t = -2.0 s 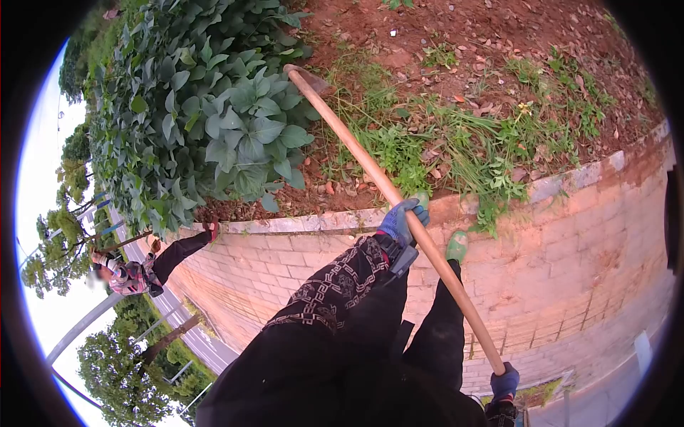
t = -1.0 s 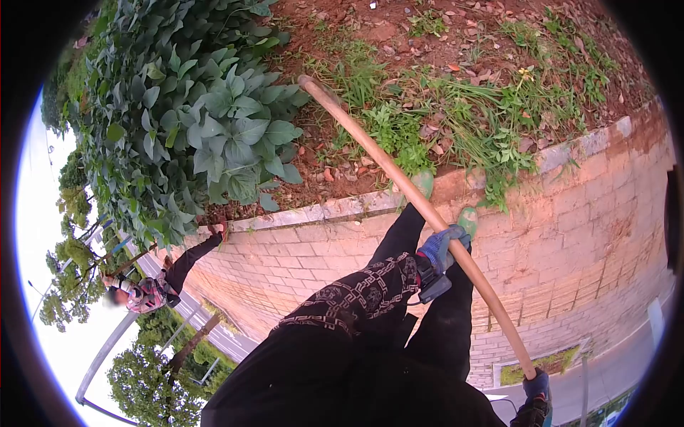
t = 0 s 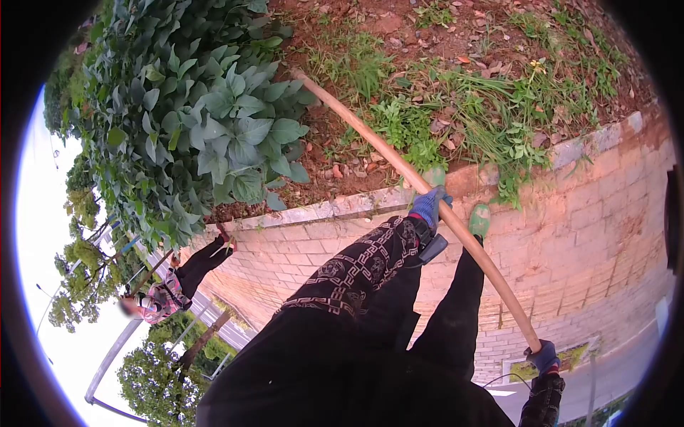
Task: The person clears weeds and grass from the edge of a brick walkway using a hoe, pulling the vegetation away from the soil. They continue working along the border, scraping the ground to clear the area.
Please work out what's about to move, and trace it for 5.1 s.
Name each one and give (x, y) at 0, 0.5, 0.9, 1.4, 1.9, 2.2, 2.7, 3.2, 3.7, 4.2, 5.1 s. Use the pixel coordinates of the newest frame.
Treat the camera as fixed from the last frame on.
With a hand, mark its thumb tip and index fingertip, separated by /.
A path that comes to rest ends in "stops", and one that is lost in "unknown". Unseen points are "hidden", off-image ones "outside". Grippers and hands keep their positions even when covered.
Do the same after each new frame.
hoe with long wooden handle: (423, 190) (392, 152) (397, 158) (457, 208) (419, 173) (455, 224) (412, 207) (480, 264) (506, 300) (508, 288) (473, 290)
left hand: (440, 188)/(439, 188) (398, 137)/(400, 137) (393, 123)/(392, 133) (493, 246)/(495, 246) (403, 123)/(404, 129) (494, 260)/(494, 265) (435, 210)/(434, 212) (513, 296)/(515, 292) (525, 312)/(527, 310) (481, 253)/(483, 252) (446, 263)/(447, 260)
right hand: (527, 354)/(529, 350) (513, 323)/(514, 321) (485, 352)/(482, 348) (527, 401)/(531, 396) (503, 345)/(511, 340) (518, 412)/(527, 403) (521, 374)/(525, 371) (576, 402)/(580, 401) unknown

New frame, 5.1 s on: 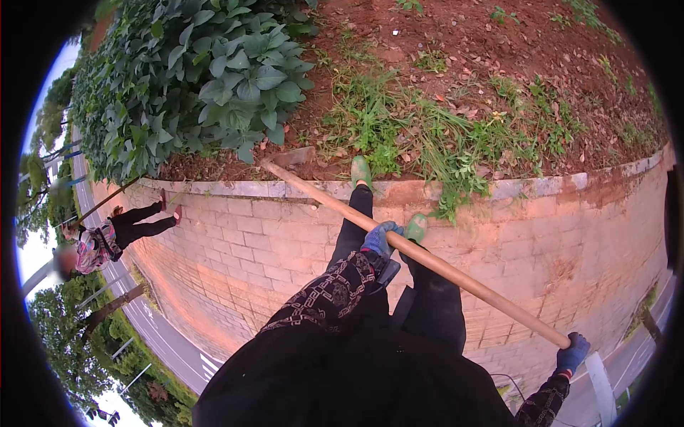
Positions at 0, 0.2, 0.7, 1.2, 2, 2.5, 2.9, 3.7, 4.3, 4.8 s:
hoe with long wooden handle: (411, 250) (369, 237) (380, 245) (465, 203) (390, 194) (304, 222) (319, 216) (325, 226) (461, 222) (454, 225)
left hand: (390, 223)/(390, 223) (331, 207)/(334, 206) (355, 218)/(354, 220) (465, 183)/(471, 185) (357, 168)/(358, 170) (269, 201)/(271, 202) (294, 200)/(296, 200) (329, 210)/(333, 210) (426, 193)/(430, 193) (397, 192)/(400, 193)
right hand: (567, 344)/(570, 339) (541, 311)/(543, 306) (571, 332)/(576, 322) unknown

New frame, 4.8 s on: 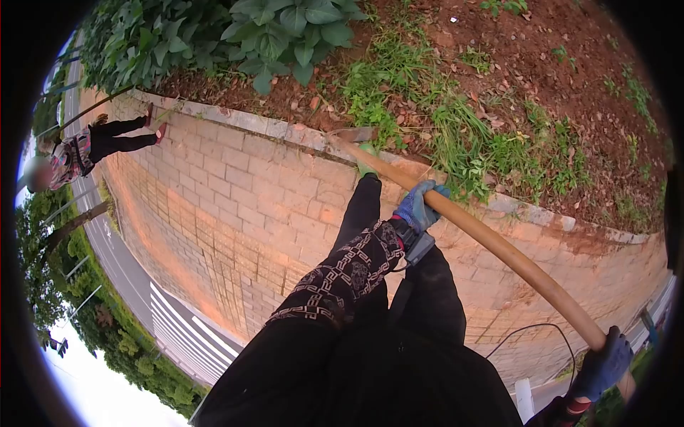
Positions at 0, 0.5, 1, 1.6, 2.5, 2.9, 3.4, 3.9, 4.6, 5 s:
hoe with long wooden handle: (486, 237) (491, 232) (486, 205) (331, 188) (444, 274) (429, 282) (398, 303) (354, 295) (371, 268) (377, 310)
left hand: (431, 181)/(433, 182) (437, 180)/(438, 184) (443, 165)/(442, 166) (271, 151)/(273, 151) (317, 188)/(323, 186) (311, 199)/(324, 199) (300, 181)/(305, 184) (290, 178)/(300, 176) (295, 163)/(307, 158) (285, 178)/(295, 179)
right hand: (609, 343)/(613, 334) (608, 336)/(612, 328) (623, 312)/(629, 298) (500, 269)/(501, 255) unknown

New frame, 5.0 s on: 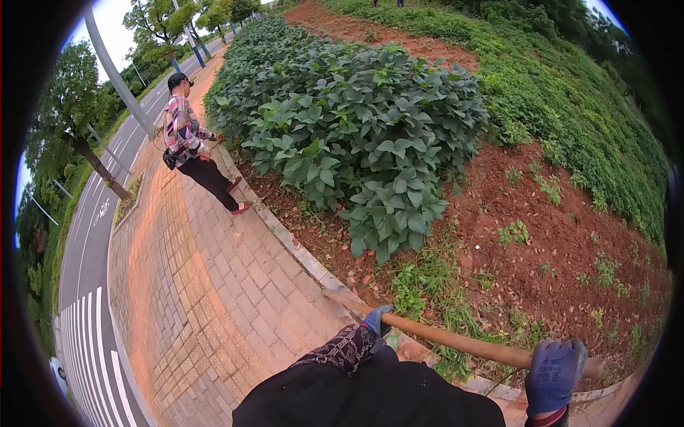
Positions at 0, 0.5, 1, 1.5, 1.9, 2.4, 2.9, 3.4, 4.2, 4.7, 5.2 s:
hoe with long wooden handle: (460, 342) (463, 346) (471, 348) (480, 343) (484, 340) (440, 350) (425, 345) (455, 397) (443, 327) (437, 373) (438, 327)
left hand: (389, 305)/(391, 309) (384, 309)/(386, 315) (386, 309)/(389, 315) (405, 310)/(406, 314) (420, 318)/(420, 325) (428, 331)/(427, 333) (418, 312)/(413, 316) (468, 390)/(462, 394) (447, 303)/(445, 304) (455, 385)/(453, 385) (452, 322)/(449, 322)
right hand: (545, 362)/(550, 355) (541, 358)/(546, 353) (545, 354)/(551, 344) (564, 347)/(568, 331) (571, 340)/(572, 329) (534, 412)/(535, 409) outside outside (427, 426)/outside outside outside

